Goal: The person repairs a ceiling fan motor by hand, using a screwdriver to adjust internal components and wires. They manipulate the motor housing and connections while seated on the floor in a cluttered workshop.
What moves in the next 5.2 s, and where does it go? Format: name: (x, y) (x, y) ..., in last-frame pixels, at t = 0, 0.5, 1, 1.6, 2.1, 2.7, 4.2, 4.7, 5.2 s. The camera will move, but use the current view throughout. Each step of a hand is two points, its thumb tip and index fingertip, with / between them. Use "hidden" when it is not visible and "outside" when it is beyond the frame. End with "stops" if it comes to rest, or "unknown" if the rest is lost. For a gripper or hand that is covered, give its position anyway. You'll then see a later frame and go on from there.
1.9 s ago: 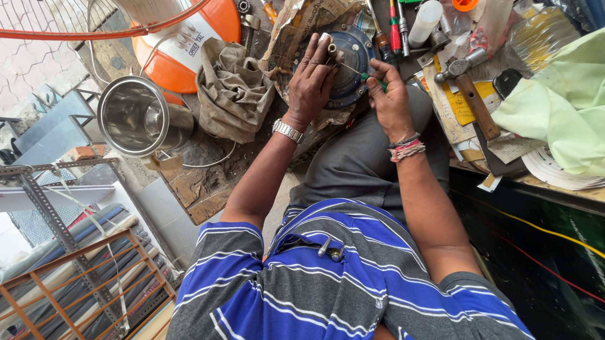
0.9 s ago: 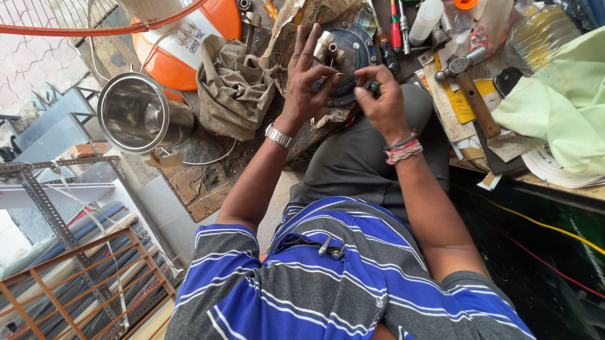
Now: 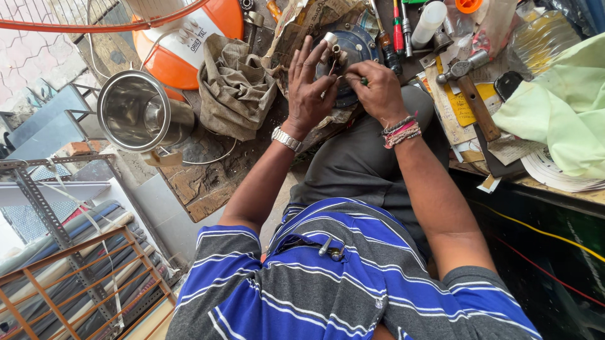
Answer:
green-handled screwdriver: (362, 81) (391, 84) (389, 85) (379, 79) (370, 73) (366, 72) (367, 69) (361, 64) (357, 52)
round dark blue fan motor: (343, 63) (343, 64) (343, 64) (344, 63) (346, 61) (345, 62) (344, 59) (336, 57) (332, 53)
left hand: (337, 79)/(333, 84) (335, 73)/(333, 71) (335, 71)/(333, 69) (339, 65)/(334, 69) (337, 63)/(335, 64) (337, 65)/(334, 67) (336, 61)/(332, 57) (327, 27)/(321, 14) (321, 18)/(317, 9)
right hand: (350, 73)/(351, 68) (378, 70)/(377, 67) (376, 69)/(374, 68) (375, 76)/(379, 66) (364, 74)/(371, 68) (364, 72)/(369, 67) (367, 72)/(368, 63) (360, 66)/(364, 56) (352, 49)/(357, 44)

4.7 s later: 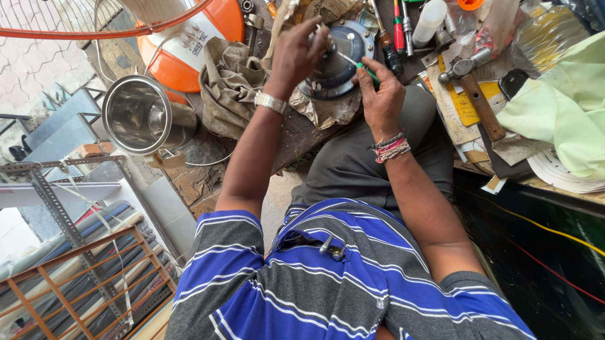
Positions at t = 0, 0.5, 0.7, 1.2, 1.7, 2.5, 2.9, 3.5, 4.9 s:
green-handled screwdriver: (360, 66) (356, 55) (354, 55) (351, 53) (345, 50) (351, 53) (376, 73) (357, 89) (375, 82)
left hand: (326, 29)/(320, 16) (320, 21)/(316, 11) (319, 22)/(316, 11) (322, 21)/(318, 12) (323, 20)/(319, 11) (327, 25)/(321, 15) (341, 51)/(327, 25) (338, 81)/(338, 78) (339, 71)/(331, 77)
right hand: (360, 68)/(363, 58) (351, 52)/(356, 47) (349, 53)/(354, 47) (346, 53)/(352, 46) (348, 56)/(348, 49) (347, 63)/(356, 41) (372, 78)/(376, 64) (346, 82)/(347, 73) (361, 88)/(374, 75)

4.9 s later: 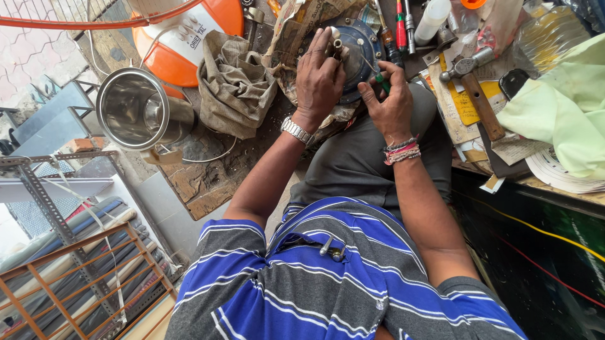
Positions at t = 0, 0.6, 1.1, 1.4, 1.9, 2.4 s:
green-handled screwdriver: (377, 76) (369, 74) (367, 74) (366, 73) (363, 70) (370, 71)
right hand: (363, 81)/(377, 68) (365, 78)/(368, 68) (364, 76)/(368, 68) (363, 75)/(369, 66) (361, 67)/(372, 66) (359, 71)/(374, 68)

